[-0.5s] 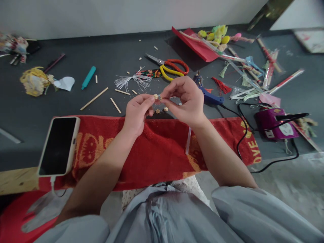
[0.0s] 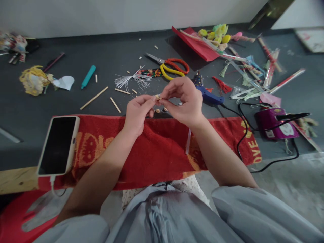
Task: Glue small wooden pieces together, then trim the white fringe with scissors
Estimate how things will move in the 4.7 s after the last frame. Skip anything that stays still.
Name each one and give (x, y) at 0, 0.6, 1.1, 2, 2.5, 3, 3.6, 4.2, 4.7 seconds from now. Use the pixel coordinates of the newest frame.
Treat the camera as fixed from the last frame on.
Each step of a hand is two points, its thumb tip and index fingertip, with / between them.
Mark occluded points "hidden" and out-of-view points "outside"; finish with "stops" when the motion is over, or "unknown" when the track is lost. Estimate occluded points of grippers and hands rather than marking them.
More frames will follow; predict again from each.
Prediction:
small glued cluster of wooden pieces: (157, 98) (157, 98) (157, 98) (158, 99) (161, 101) (163, 103) (163, 101) stops
left hand: (159, 96)/(157, 103) (160, 96)/(157, 101) (159, 96)/(157, 101) (160, 97)/(156, 102) (163, 100)/(159, 104) (166, 104)/(160, 107) (165, 102)/(161, 105) stops
right hand: (159, 102)/(163, 91) (160, 101)/(163, 88) (160, 102)/(165, 89) (159, 102)/(161, 95) (159, 105)/(156, 101) (160, 106)/(157, 106) (161, 105)/(158, 103) (162, 102)/(156, 100) (161, 104)/(157, 104)

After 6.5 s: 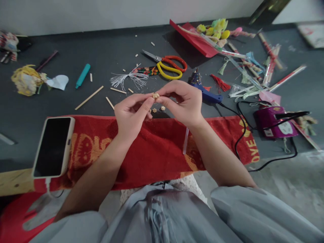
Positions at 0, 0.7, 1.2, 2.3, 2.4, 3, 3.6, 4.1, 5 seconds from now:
small glued cluster of wooden pieces: (156, 96) (154, 98) (155, 98) (137, 90) (137, 90) (146, 94) (151, 96) (150, 96) (155, 98)
left hand: (154, 96)/(154, 97) (156, 93)/(153, 103) (157, 97)/(153, 101) (138, 86)/(138, 93) (138, 86)/(138, 93) (148, 85)/(147, 99) (153, 91)/(150, 100) (151, 91)/(149, 99) (155, 97)/(150, 98)
right hand: (155, 101)/(154, 99) (154, 101)/(153, 100) (157, 99)/(157, 102) (175, 80)/(177, 93) (170, 85)/(178, 97) (158, 98)/(158, 93) (156, 98)/(152, 98) (161, 89)/(162, 102) (153, 101)/(154, 101)

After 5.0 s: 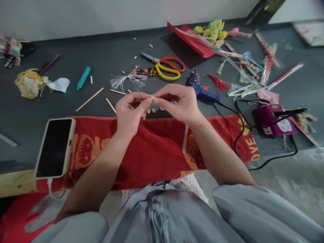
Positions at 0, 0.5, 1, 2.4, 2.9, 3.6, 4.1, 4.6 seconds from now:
left hand: (153, 97)/(149, 99) (155, 100)/(151, 101) (156, 103)/(154, 105) (155, 99)/(150, 101) (156, 104)/(154, 105) (150, 98)/(146, 100) (152, 101)/(151, 103) (149, 97)/(145, 100)
right hand: (151, 101)/(152, 101) (154, 103)/(152, 102) (156, 104)/(153, 104) (153, 103)/(150, 98) (152, 107)/(150, 102) (180, 86)/(174, 85) (202, 96)/(206, 85) (204, 98)/(207, 88)

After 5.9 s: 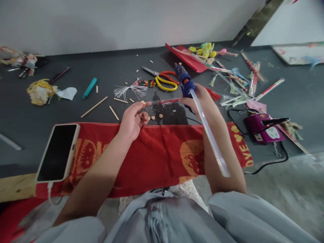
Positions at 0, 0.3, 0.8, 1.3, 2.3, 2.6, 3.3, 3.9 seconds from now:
small glued cluster of wooden pieces: (143, 103) (144, 102) (135, 99) stops
blue hot glue gun: hidden (177, 86) (169, 93) (170, 96) (173, 95) (173, 95) (175, 94) (187, 83)
left hand: (144, 104)/(142, 106) (144, 103)/(144, 105) (137, 96)/(135, 106) (139, 98)/(133, 110) (139, 100)/(132, 110) (139, 98)/(132, 110) (139, 100)/(132, 110) (138, 98)/(135, 104)

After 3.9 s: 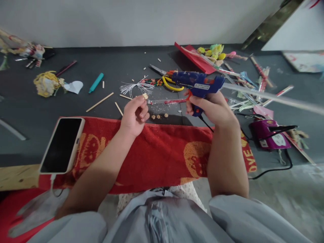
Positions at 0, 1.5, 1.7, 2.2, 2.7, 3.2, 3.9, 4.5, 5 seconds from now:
small glued cluster of wooden pieces: (145, 97) (140, 96) (140, 96) (140, 95) (151, 100) (158, 104) (160, 106) stops
blue hot glue gun: (200, 83) (206, 108) stops
short wooden dowel piece: (144, 76) hidden hidden hidden (163, 103) (165, 104) (164, 107) stops
left hand: (146, 96)/(143, 101) (140, 97)/(138, 103) (140, 97)/(138, 103) (141, 97)/(139, 103) (153, 99)/(148, 106) (160, 103)/(155, 105) (163, 104)/(157, 108) (164, 103)/(157, 109) (164, 104)/(156, 111)
right hand: (189, 99)/(186, 100) (145, 78)/(148, 78) (147, 79)/(149, 79) (146, 71)/(147, 73) (164, 106)/(169, 97) (164, 107)/(165, 100) (162, 108)/(166, 105) stops

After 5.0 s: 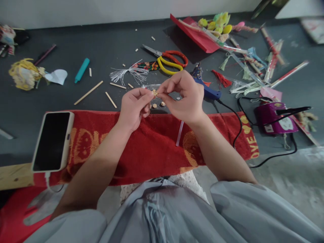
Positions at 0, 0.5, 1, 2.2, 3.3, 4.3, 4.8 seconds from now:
left hand: (158, 90)/(150, 99) (160, 91)/(151, 97) (159, 91)/(152, 97) (162, 94)/(154, 100) (157, 97)/(157, 95) (157, 96)/(157, 95) (157, 95)/(156, 92)
right hand: (158, 94)/(161, 91) (160, 94)/(164, 95) (160, 94)/(162, 95) (156, 97)/(156, 93) (158, 96)/(165, 91) (158, 96)/(171, 90) (158, 95)/(168, 90)

